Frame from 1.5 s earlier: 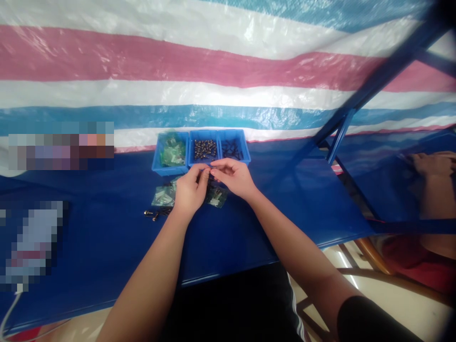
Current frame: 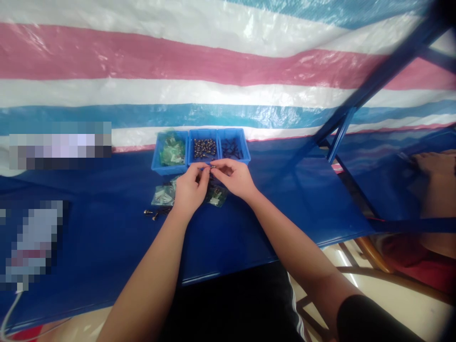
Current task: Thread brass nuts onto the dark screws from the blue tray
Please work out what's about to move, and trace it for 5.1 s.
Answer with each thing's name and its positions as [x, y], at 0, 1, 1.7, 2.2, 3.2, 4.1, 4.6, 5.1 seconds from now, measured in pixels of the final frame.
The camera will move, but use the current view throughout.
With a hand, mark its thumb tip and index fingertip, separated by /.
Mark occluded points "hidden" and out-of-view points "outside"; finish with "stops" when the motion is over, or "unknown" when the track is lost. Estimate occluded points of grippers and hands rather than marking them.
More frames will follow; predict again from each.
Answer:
right hand: [212, 172]/[211, 166] [214, 178]/[217, 175] [212, 174]/[208, 168] stops

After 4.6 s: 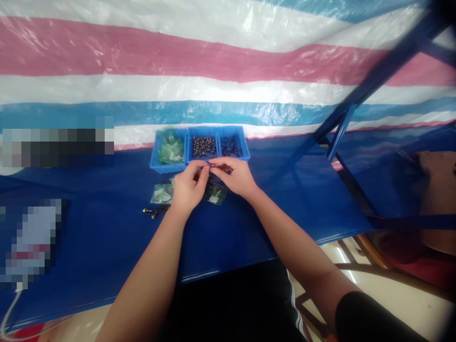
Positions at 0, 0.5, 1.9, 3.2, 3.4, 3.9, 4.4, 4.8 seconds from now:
dark screw: [209, 164] [209, 164] [208, 165] [208, 166] [211, 168] [217, 167] [221, 179] hidden
left hand: [207, 170]/[206, 167] [208, 170]/[206, 166] [205, 168]/[206, 169] [203, 167]/[205, 171] [198, 166]/[202, 170] [191, 165]/[195, 171] stops
right hand: [211, 170]/[208, 163] [212, 169]/[208, 164] [210, 171]/[206, 164] [210, 171]/[208, 165] [212, 172]/[211, 169] [218, 170]/[215, 170] [224, 183]/[220, 185] [217, 167]/[213, 160]

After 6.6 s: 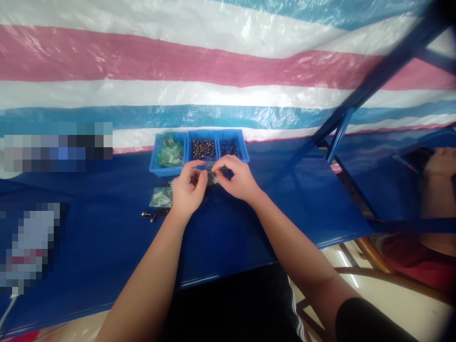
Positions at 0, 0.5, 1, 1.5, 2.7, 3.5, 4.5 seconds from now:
small green plastic parts bag: [211, 178] [209, 167] [208, 165] [208, 167] [208, 165] [207, 169] [205, 168]
left hand: [207, 174]/[204, 165] [206, 171]/[198, 160] [204, 170]/[194, 157] [204, 169]/[201, 170] [203, 169]/[201, 168] [201, 168]/[198, 167] [200, 169]/[193, 159]
right hand: [220, 172]/[214, 174] [218, 167]/[219, 149] [216, 166]/[217, 158] [216, 166]/[217, 164] [220, 161]/[219, 164] [212, 166]/[216, 159] [210, 166]/[214, 165]

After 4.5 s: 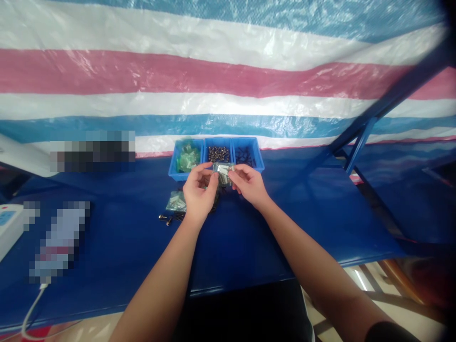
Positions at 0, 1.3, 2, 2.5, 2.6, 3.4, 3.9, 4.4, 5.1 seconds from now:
left hand: [218, 175]/[211, 165] [220, 175]/[217, 173] [218, 174]/[215, 173] [211, 172]/[212, 173] [214, 173]/[212, 173] [216, 174]/[213, 172] [217, 174]/[216, 172] [212, 174]/[219, 172] [218, 176]/[213, 169]

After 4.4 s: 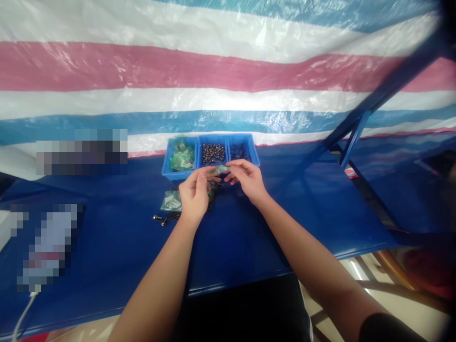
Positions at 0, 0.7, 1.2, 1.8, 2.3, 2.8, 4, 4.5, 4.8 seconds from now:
small green plastic parts bag: [220, 170] [220, 171] [219, 171] [222, 170] [219, 170] [217, 169] [177, 152] [180, 153] [180, 157]
left hand: [206, 172]/[214, 170] [213, 174]/[207, 167] [213, 173]/[210, 168] [215, 174]/[212, 169] [210, 172]/[211, 170] [213, 175]/[212, 172] [172, 169]/[165, 159] [181, 166]/[175, 158] [180, 169]/[171, 155]
right hand: [230, 166]/[228, 167] [228, 170]/[230, 165] [225, 171]/[226, 167] [228, 167]/[229, 166] [228, 169]/[228, 168] [225, 173]/[228, 171] [224, 184]/[220, 182] [221, 188]/[216, 184] [223, 188]/[217, 185]

